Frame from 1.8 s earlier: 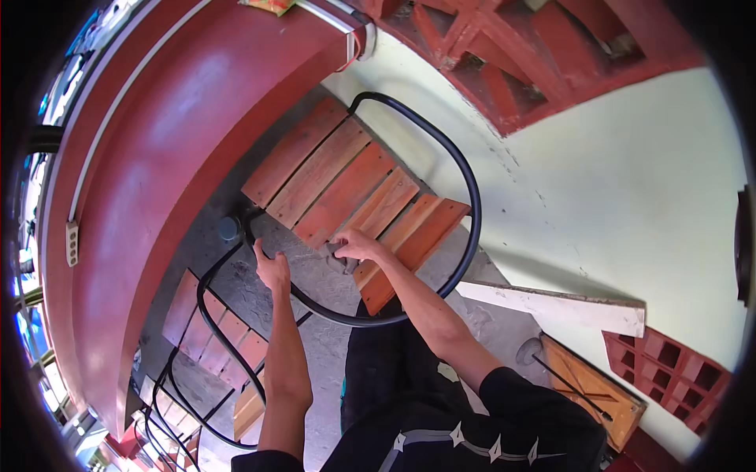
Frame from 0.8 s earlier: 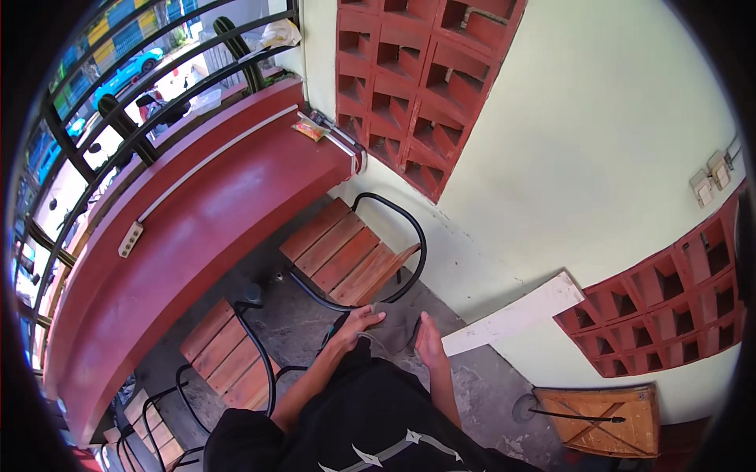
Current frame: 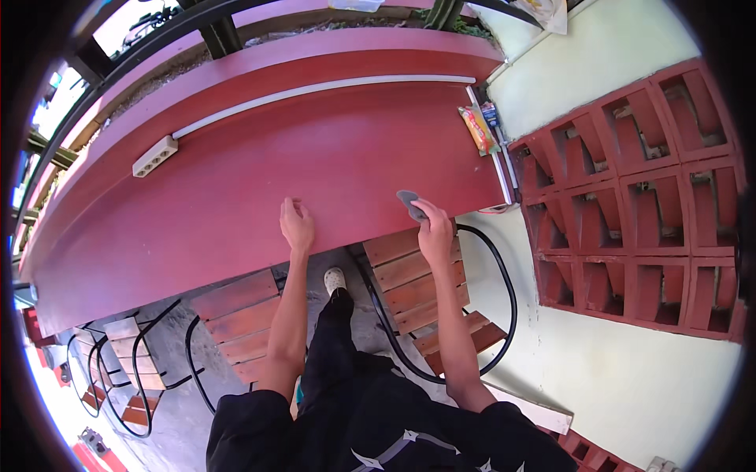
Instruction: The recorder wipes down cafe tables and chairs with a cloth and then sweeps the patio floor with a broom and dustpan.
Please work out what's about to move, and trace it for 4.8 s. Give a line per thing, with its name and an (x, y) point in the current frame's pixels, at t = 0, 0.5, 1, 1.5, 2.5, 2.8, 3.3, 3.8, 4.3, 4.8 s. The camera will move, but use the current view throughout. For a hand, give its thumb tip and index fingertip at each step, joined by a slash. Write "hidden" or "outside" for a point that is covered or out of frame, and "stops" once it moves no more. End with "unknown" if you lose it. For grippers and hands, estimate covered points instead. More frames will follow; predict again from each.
gray cleaning cloth: (412, 205) (362, 184) (424, 172) (328, 246) (435, 397) (380, 434) outside outside outside outside
left hand: (305, 210)/(301, 203) (293, 214)/(289, 210) (294, 211)/(290, 207) (287, 206)/(285, 203) (417, 413)/(422, 396) (358, 448)/(362, 434) outside outside outside outside
right hand: (423, 217)/(419, 199) (346, 203)/(353, 175) (408, 178)/(423, 164) (327, 262)/(323, 251) (437, 393)/(433, 381) (387, 436)/(376, 418) outside outside outside unknown

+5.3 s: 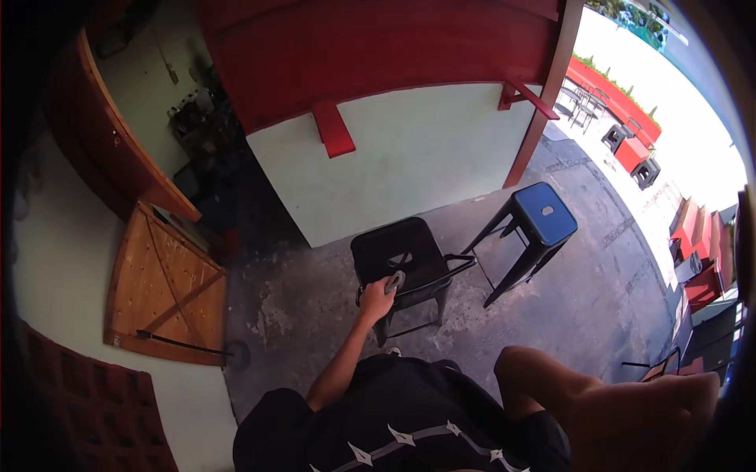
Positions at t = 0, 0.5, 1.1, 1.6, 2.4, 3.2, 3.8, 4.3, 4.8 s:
gray cleaning cloth: (392, 283) (425, 293) (417, 299) (381, 311) (366, 304) (362, 244) (362, 248) (372, 247) (377, 247)
left hand: (394, 287)/(393, 278) (430, 293)/(428, 282) (429, 301)/(424, 293) (386, 310)/(380, 298) (360, 299)/(367, 299) (367, 250)/(364, 237) (365, 258)/(366, 244) (379, 258)/(382, 245) (380, 257)/(385, 248)

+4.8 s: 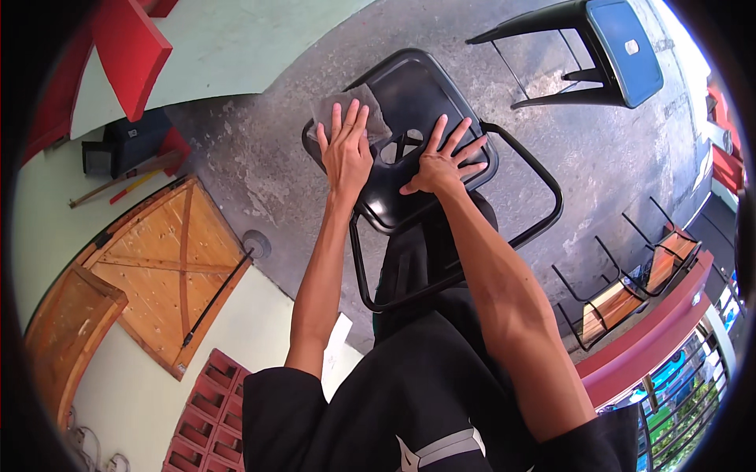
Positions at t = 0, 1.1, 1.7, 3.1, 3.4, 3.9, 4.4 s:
gray cleaning cloth: (351, 119) (358, 149) (353, 107) (366, 119) (386, 121) (398, 114) (395, 71)
left hand: (363, 137)/(366, 115) (370, 160)/(377, 137) (365, 123)/(367, 99) (386, 132)/(383, 110) (402, 143)/(403, 120) (402, 134)/(408, 130) (410, 85)/(414, 67)
right hand: (405, 191)/(450, 119) (411, 188)/(457, 120) (404, 188)/(449, 117) (401, 189)/(444, 119) (401, 187)/(443, 118) (402, 185)/(440, 116) (394, 186)/(435, 116)

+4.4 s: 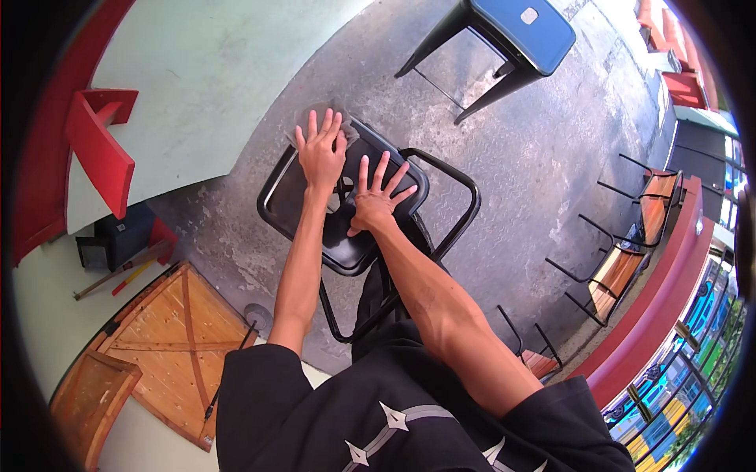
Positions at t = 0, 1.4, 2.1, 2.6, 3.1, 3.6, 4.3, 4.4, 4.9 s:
gray cleaning cloth: (324, 130) (319, 143) (332, 182) (381, 143) (385, 170) (373, 212) (387, 204) (364, 218) (325, 288)
left hand: (340, 138)/(339, 121) (334, 157)/(334, 139) (337, 207)/(347, 188) (388, 170)/(394, 144) (387, 190)/(404, 177) (367, 231)/(385, 223) (379, 227)/(400, 214) (358, 236)/(376, 229) (321, 294)/(317, 283)
right hand: (351, 231)/(370, 159) (353, 235)/(371, 166) (367, 221)/(388, 161) (340, 229)/(364, 209) (333, 248)/(354, 222) (335, 246)/(353, 229) (314, 269)/(320, 257) (305, 285)/(308, 269) outside

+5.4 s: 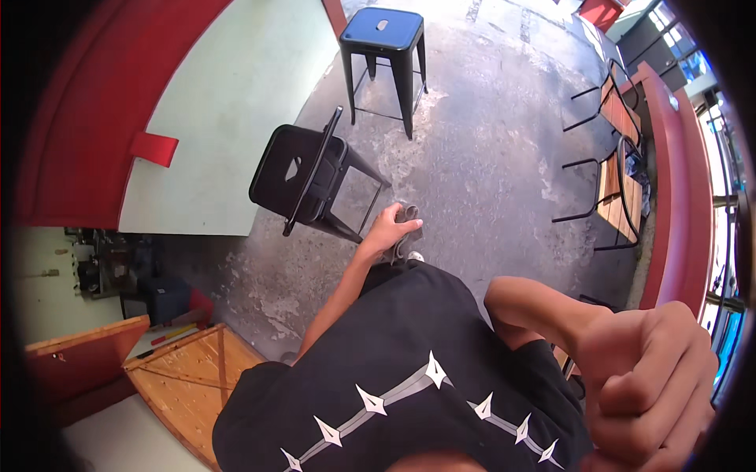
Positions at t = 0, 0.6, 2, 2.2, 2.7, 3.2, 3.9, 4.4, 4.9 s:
gray cleaning cloth: (404, 230) (471, 134) outside outside outside outside outside outside outside
left hand: (420, 222)/(408, 220) (467, 116)/(476, 120) outside outside outside outside outside outside outside
right hand: outside/(654, 467) (601, 64)/(599, 58) outside outside outside outside outside outside outside

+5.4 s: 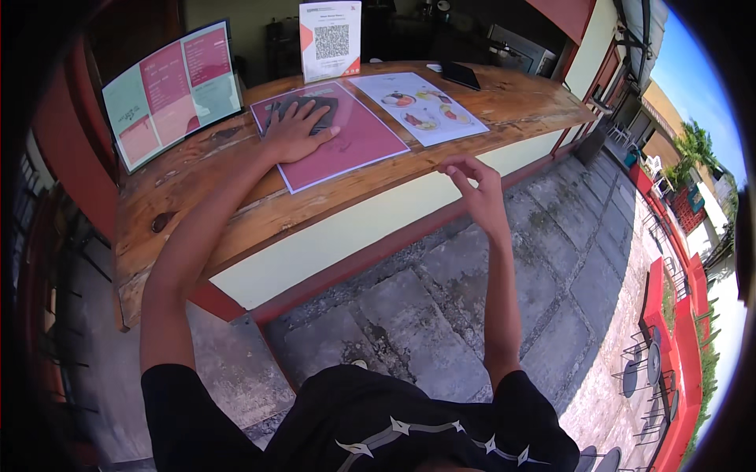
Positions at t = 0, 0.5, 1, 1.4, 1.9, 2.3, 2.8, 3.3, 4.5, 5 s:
gray cleaning cloth: (302, 114) (306, 118) (313, 108) (368, 128) (397, 122) (398, 124) (385, 94) (431, 107) (213, 367) (207, 440)
left hand: (338, 131)/(325, 105) (334, 145)/(323, 115) (342, 138)/(331, 105) (382, 160)/(387, 134) (406, 147)/(407, 129) (406, 150)/(411, 133) (399, 112)/(394, 110) (444, 134)/(450, 120) (209, 375)/(203, 358) (195, 437)/(192, 429)
right hand: (455, 168)/(449, 163) (464, 95)/(468, 85) (428, 95)/(423, 86) (389, 97)/(382, 88) (390, 99)/(378, 89) (394, 95)/(381, 87) (395, 85)/(388, 82) (448, 45)/(438, 46) (264, 269)/(235, 264) (200, 424)/(185, 408)

